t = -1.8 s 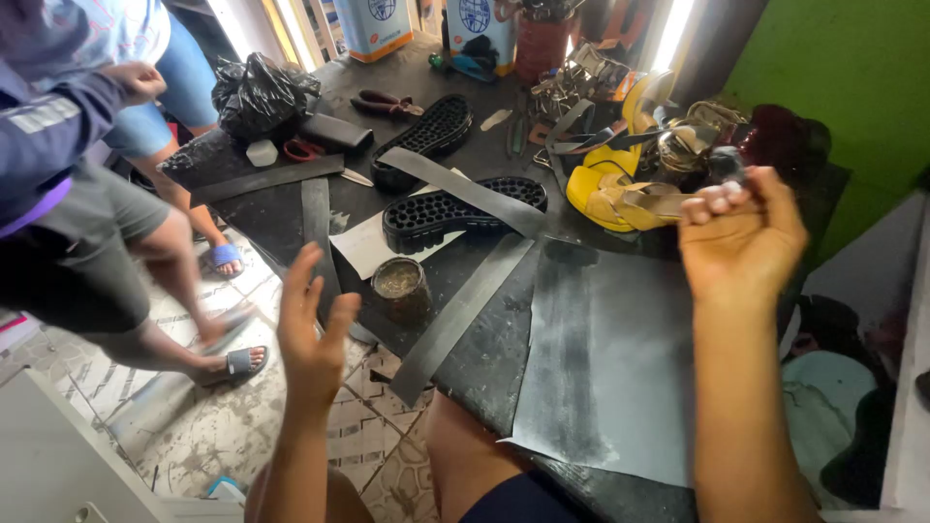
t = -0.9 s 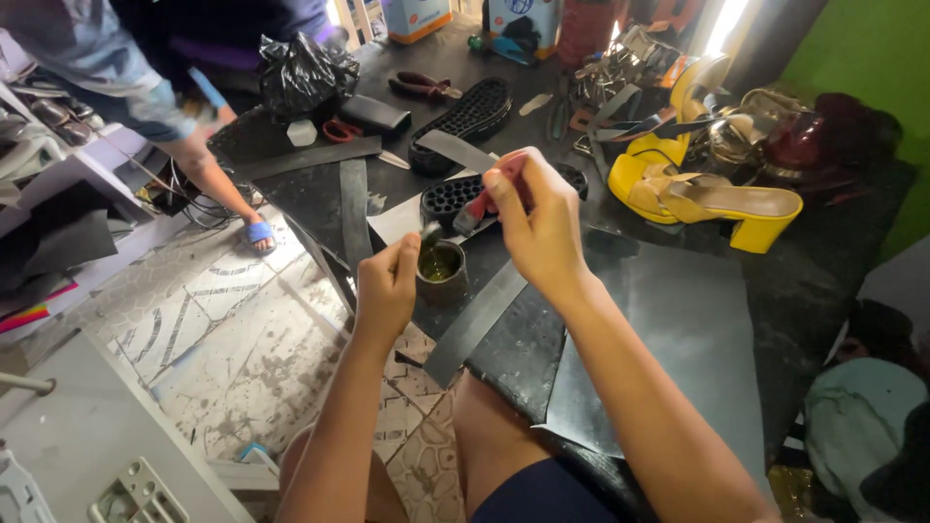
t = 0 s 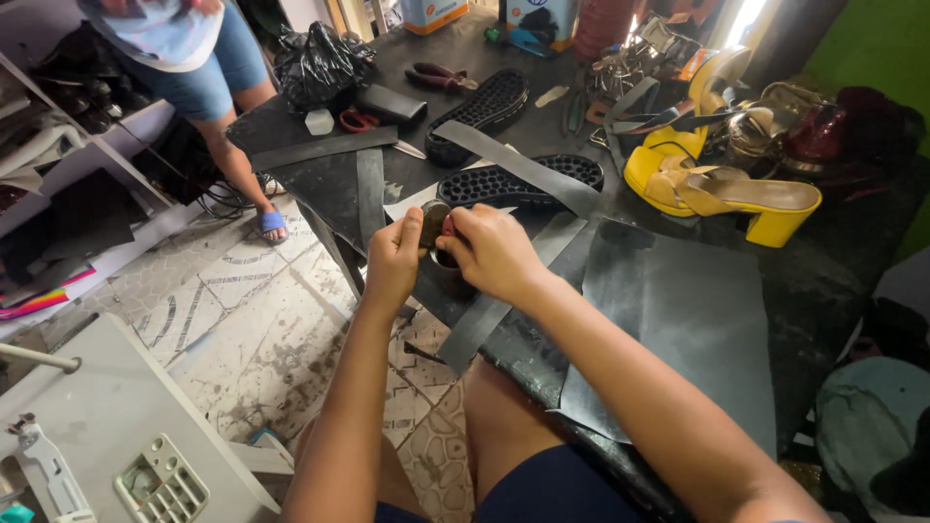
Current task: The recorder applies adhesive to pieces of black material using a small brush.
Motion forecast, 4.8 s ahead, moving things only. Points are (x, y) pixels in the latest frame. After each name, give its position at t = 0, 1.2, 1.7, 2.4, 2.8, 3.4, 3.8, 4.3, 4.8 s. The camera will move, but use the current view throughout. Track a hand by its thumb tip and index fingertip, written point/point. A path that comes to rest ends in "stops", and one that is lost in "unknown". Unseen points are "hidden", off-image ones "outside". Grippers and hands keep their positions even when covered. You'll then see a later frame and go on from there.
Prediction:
small red-handled brush: (449, 228) hidden (714, 347) (666, 409) (675, 378) (672, 289) (661, 385) (652, 419) (680, 413)
round glue tin lid: (433, 222) (457, 246) stops
left hand: (415, 209)/(434, 234) (462, 250)/(465, 222) (607, 454)/(608, 446) (610, 461)/(612, 441) (608, 464)/(613, 446) (562, 421)/(543, 405) (553, 422)/(554, 426) stops
right hand: (439, 242)/(455, 235) outside/(849, 2) (722, 338)/(728, 336) (653, 426)/(658, 419) (666, 399)/(667, 393) (658, 308)/(664, 304) (650, 402)/(652, 394) (643, 427)/(643, 422) (646, 421)/(660, 415)

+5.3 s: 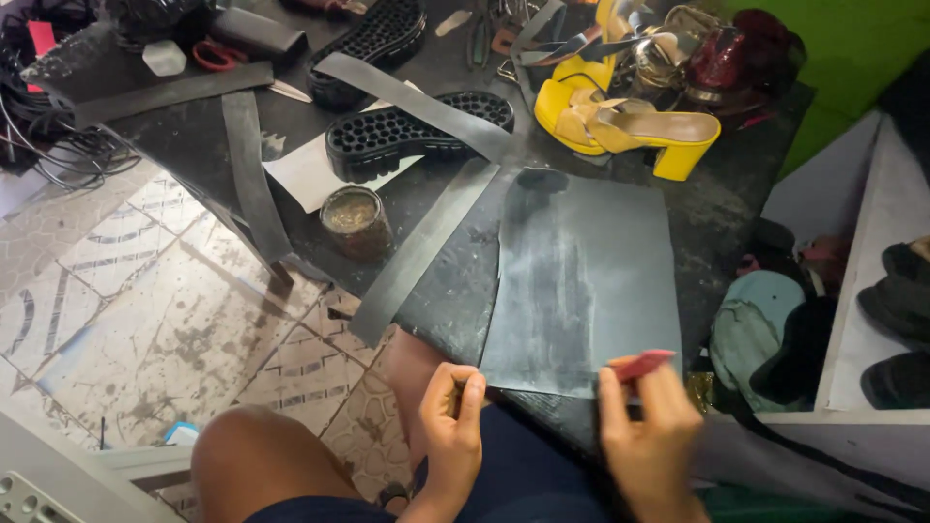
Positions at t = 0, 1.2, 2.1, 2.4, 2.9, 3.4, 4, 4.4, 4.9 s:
small red-handled brush: (635, 368) (614, 331) (568, 177) (565, 215) (658, 110) (444, 82) (340, 172) (336, 183) (389, 101)
round glue tin lid: (350, 209) (350, 209) (350, 209) (350, 209) (350, 209) (345, 198) (330, 180) stops
left hand: (479, 378)/(481, 388) (484, 378)/(483, 391) (476, 376)/(475, 383) (473, 374)/(477, 380) (364, 320)/(366, 319) (364, 224)/(349, 192) (313, 173)/(325, 175) stops
right hand: (608, 369)/(616, 364) (597, 347)/(604, 334) (555, 205)/(560, 197) (553, 241)/(554, 236) (623, 143)/(623, 96) (421, 92)/(410, 91) (332, 185)/(342, 173) (334, 202)/(352, 194) (385, 74)/(396, 90)

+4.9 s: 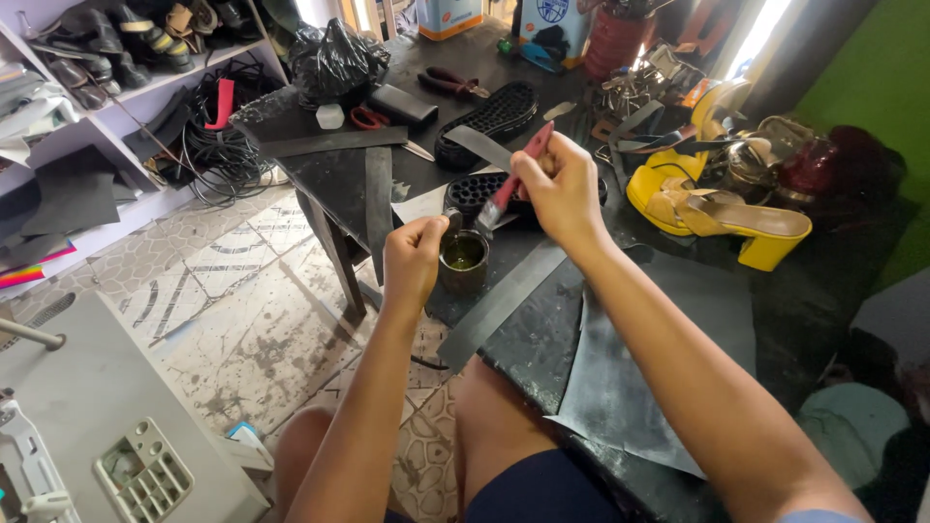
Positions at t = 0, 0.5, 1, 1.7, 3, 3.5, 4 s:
small red-handled brush: (516, 174) (488, 206) (459, 236) (512, 233) (458, 229) (512, 199) (681, 104)
left hand: (441, 218)/(449, 227) (437, 218)/(452, 209) (429, 215)/(450, 205) (451, 227)/(467, 214) (428, 217)/(442, 214) (440, 221)/(446, 208) (471, 249)/(462, 219)
right hand: (517, 155)/(523, 167) (499, 181)/(497, 188) (452, 254)/(463, 249) (517, 197)/(516, 207) (449, 247)/(463, 249) (516, 171)/(521, 186) (730, 80)/(722, 72)

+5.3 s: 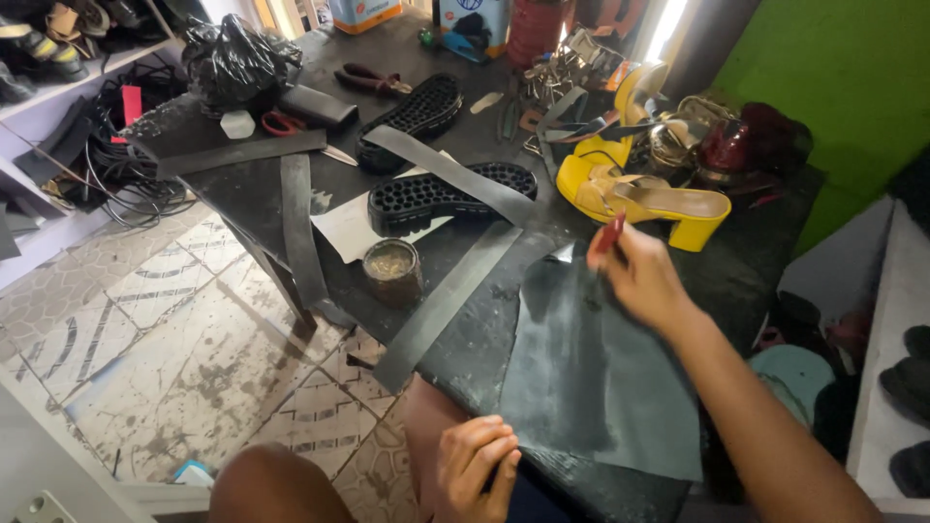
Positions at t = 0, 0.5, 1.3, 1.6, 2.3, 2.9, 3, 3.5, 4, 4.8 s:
small red-handled brush: (607, 241) (604, 236) (618, 203) (608, 211) (620, 216) (618, 207) (591, 216) (615, 281) (631, 372) (611, 227)
left hand: (517, 449)/(512, 439) (516, 452)/(514, 441) (513, 452)/(513, 437) (494, 427)/(489, 410) (535, 268)/(548, 246) (529, 275)/(542, 251) stops
right hand: (594, 257)/(599, 254) (590, 241)/(604, 239) (598, 216)/(615, 209) (588, 225)/(605, 221) (604, 226)/(623, 220) (601, 216)/(616, 208) (578, 231)/(591, 223) (599, 301)/(602, 298) (613, 389)/(618, 382) (595, 249)/(602, 243)

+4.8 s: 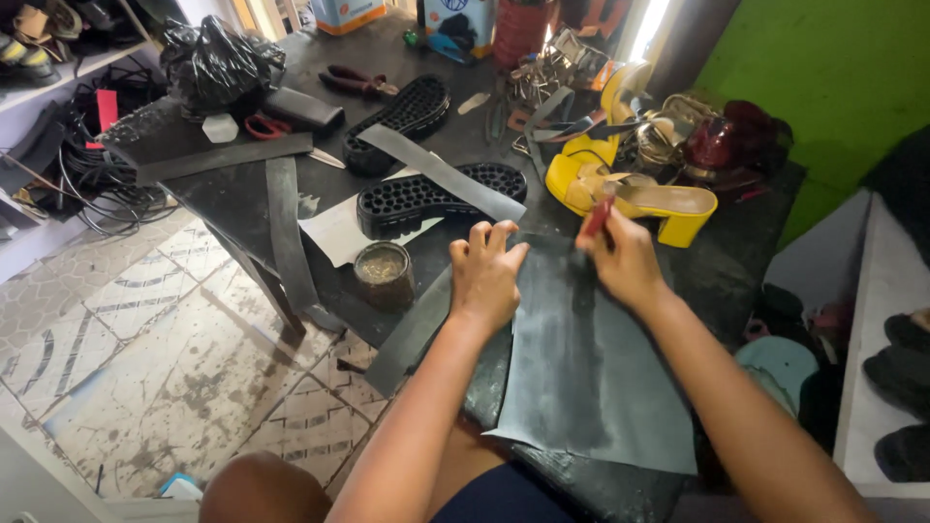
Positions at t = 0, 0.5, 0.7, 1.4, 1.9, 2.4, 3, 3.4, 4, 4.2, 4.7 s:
small red-handled brush: (594, 222) (561, 224) (594, 213) (603, 218) (652, 289) (606, 232) (588, 276) (641, 225) (638, 262) (644, 264) (663, 269)
long black material strip: (442, 173) (442, 173) (442, 173) (442, 173) (442, 173) (442, 173) (442, 173) (442, 173) (442, 173) (441, 170) (452, 156)
left hand: (510, 276)/(526, 250) (509, 271)/(524, 245) (507, 271)/(524, 246) (507, 274)/(524, 249) (506, 277)/(522, 250) (505, 275)/(524, 248) (508, 275)/(523, 249) (506, 274)/(522, 248) (506, 270)/(529, 246) (512, 262)/(527, 245) (540, 193)/(533, 194)
right hand: (579, 245)/(585, 238) (559, 232)/(570, 225) (582, 222)/(595, 213) (588, 233)/(599, 223) (616, 312)/(621, 310) (591, 243)/(604, 242) (572, 300)/(579, 296) (613, 234)/(622, 228) (613, 271)/(619, 263) (616, 265)/(625, 259) (639, 265)/(647, 260)

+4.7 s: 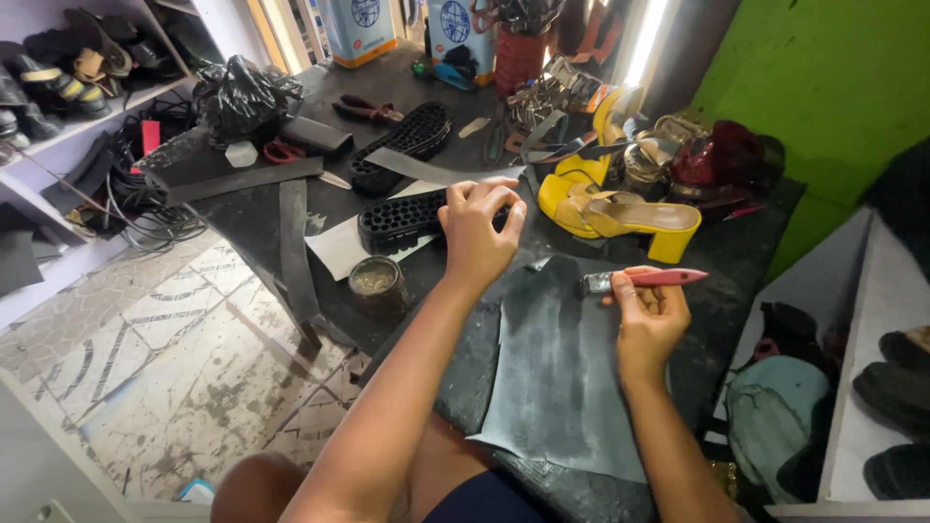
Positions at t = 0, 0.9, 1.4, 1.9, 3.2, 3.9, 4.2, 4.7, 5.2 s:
small red-handled brush: (642, 279) (645, 280) (643, 278) (645, 275) (545, 238) (361, 260) (361, 262) (397, 228) (393, 233)
round glue tin lid: (373, 276) (373, 276) (373, 276) (373, 276) (373, 276) (348, 260) stops
left hand: (522, 207)/(516, 209) (503, 196)/(521, 151) (507, 180)/(526, 134) (561, 161)/(558, 90) (360, 298)/(318, 252) (332, 251)/(341, 249) (336, 248)/(347, 249) (333, 240)/(348, 245) (334, 238)/(355, 248)
right hand: (619, 275)/(627, 270) (621, 275)/(629, 272) (620, 275)/(627, 270) (621, 273)/(629, 268) (558, 229)/(558, 225) (355, 256)/(367, 257) (354, 279)/(371, 278) (401, 199)/(406, 211) (397, 209)/(397, 220)

